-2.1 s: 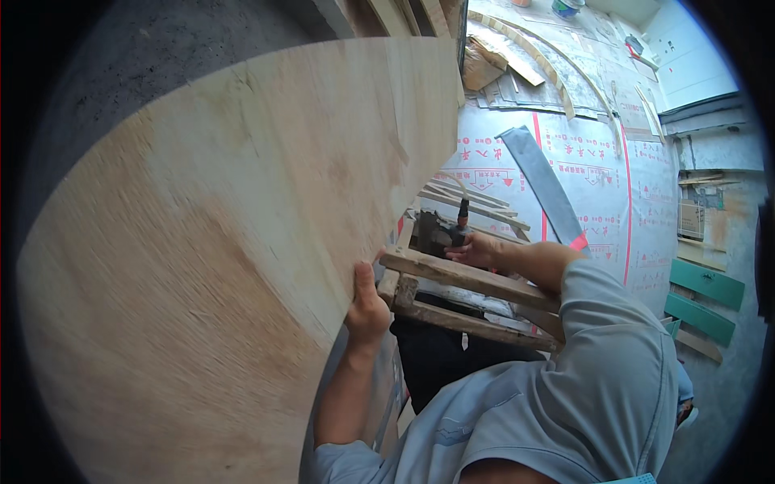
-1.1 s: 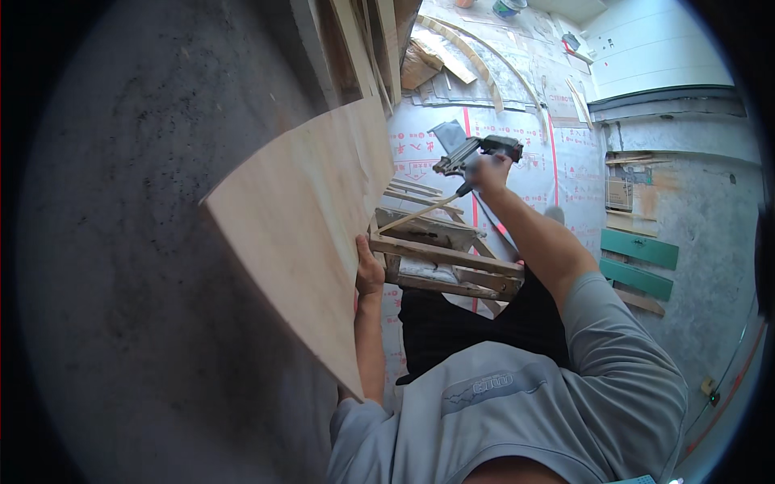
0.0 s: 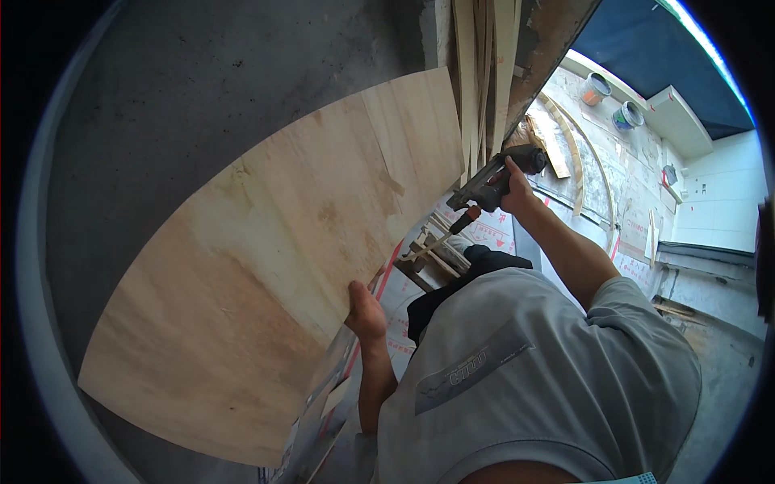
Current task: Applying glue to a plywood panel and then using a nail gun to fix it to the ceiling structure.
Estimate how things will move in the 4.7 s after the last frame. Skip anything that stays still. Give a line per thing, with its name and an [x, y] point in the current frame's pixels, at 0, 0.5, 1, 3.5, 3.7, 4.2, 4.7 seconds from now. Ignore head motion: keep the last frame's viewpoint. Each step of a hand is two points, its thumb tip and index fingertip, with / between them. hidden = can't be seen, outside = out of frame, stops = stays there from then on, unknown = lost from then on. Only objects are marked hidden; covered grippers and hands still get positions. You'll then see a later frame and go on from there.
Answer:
plywood panel: [279, 248] [304, 198] outside hidden hidden hidden outside
pneumatic nail gun with air hose: [499, 179] [536, 189] [635, 63] hidden [631, 61] [518, 117] [564, 100]
left hand: [351, 284]/[321, 266] [398, 272]/[358, 247] [362, 197]/[338, 172] outside outside outside outside
right hand: [508, 157]/[500, 172] [551, 176]/[527, 169] [632, 46]/[615, 41] unknown

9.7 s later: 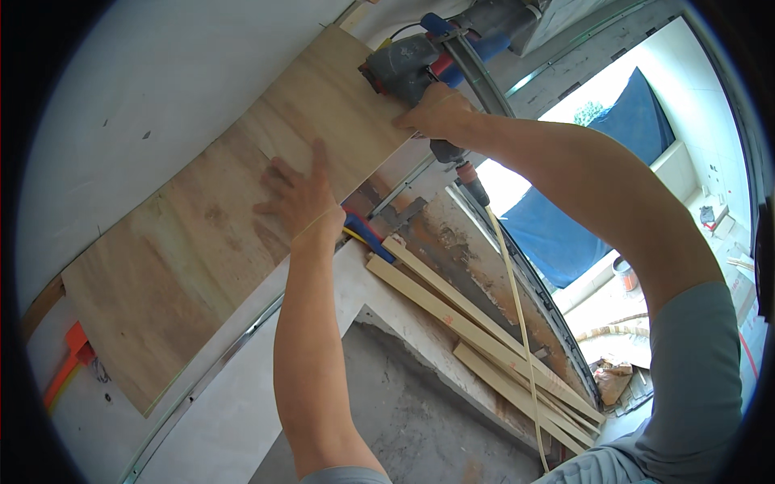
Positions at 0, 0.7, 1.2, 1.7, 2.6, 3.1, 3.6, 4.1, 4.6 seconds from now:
plywood panel: [230, 218] [242, 197] [241, 199] [275, 167] [267, 187] [262, 205] [263, 208] [273, 197] [272, 194]
pneumatic nail gun with air hose: [418, 85] [419, 85] [419, 87] [586, 220] [602, 277] [513, 105] [466, 90] [480, 80] [448, 83]
left hand: [325, 200]/[315, 143] [326, 203]/[319, 143] [323, 207]/[316, 145] [320, 209]/[315, 145] [327, 204]/[326, 147] [320, 208]/[319, 145] [318, 206]/[320, 146] [338, 199]/[343, 142] [342, 202]/[340, 142]
right hand: [396, 125]/[427, 122] [412, 127]/[433, 116] [407, 126]/[434, 114] [571, 235]/[576, 237] [591, 278]/[591, 279] [515, 123]/[517, 120] [479, 109]/[471, 88] [489, 99]/[485, 87] [440, 111]/[457, 99]

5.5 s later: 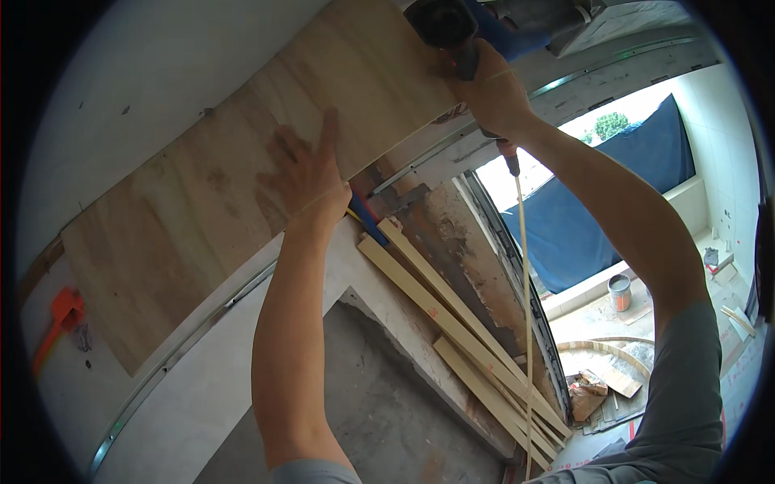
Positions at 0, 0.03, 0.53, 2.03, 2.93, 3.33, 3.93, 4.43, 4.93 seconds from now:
pneumatic nail gun with air hose: [458, 46] [455, 46] [430, 53] [444, 26] [471, 46] [478, 51] [483, 48] outside [458, 3]
left hand: [332, 176]/[329, 114] [331, 177]/[328, 114] [331, 180]/[323, 118] [322, 184]/[319, 122] [319, 184]/[320, 124] [318, 187]/[320, 125] [319, 184]/[324, 122] stops
right hand: [442, 76]/[466, 49] [442, 76]/[465, 49] [437, 84]/[447, 48] [435, 44]/[443, 52] [446, 32]/[454, 36] [456, 44]/[469, 52] [456, 33]/[464, 35] outside outside

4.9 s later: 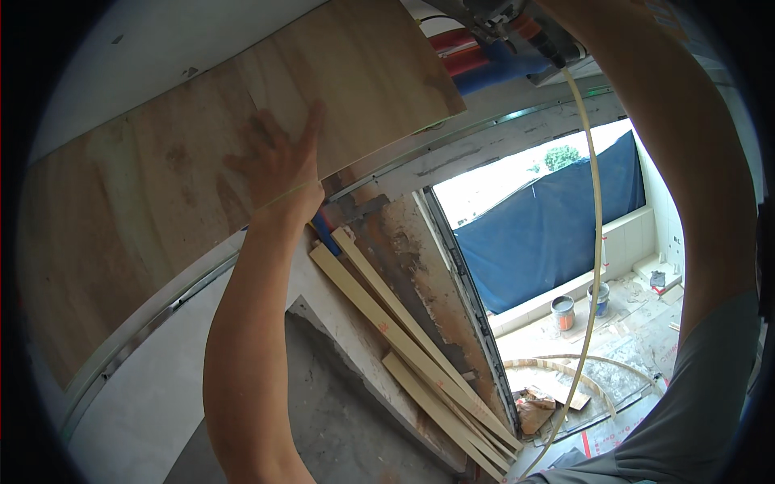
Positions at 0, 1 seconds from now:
pneumatic nail gun with air hose: [484, 15] [450, 14]

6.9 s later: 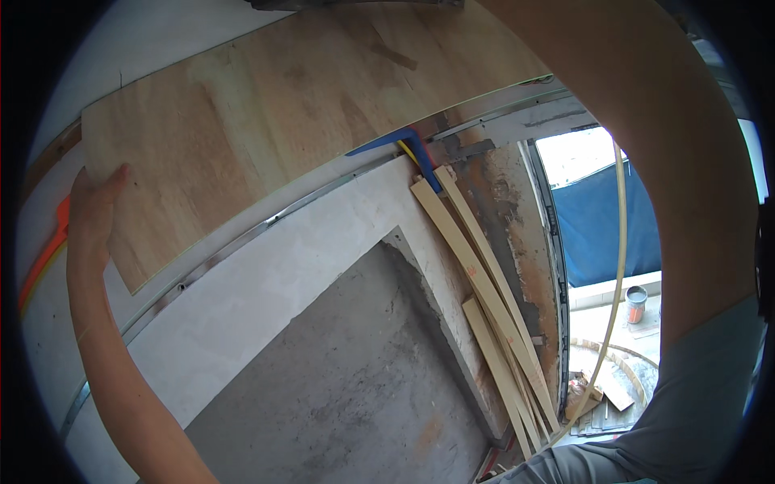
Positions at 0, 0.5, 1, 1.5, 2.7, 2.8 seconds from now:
plywood panel: [303, 87] [299, 91] [291, 94] [299, 88] [295, 93] [290, 98]

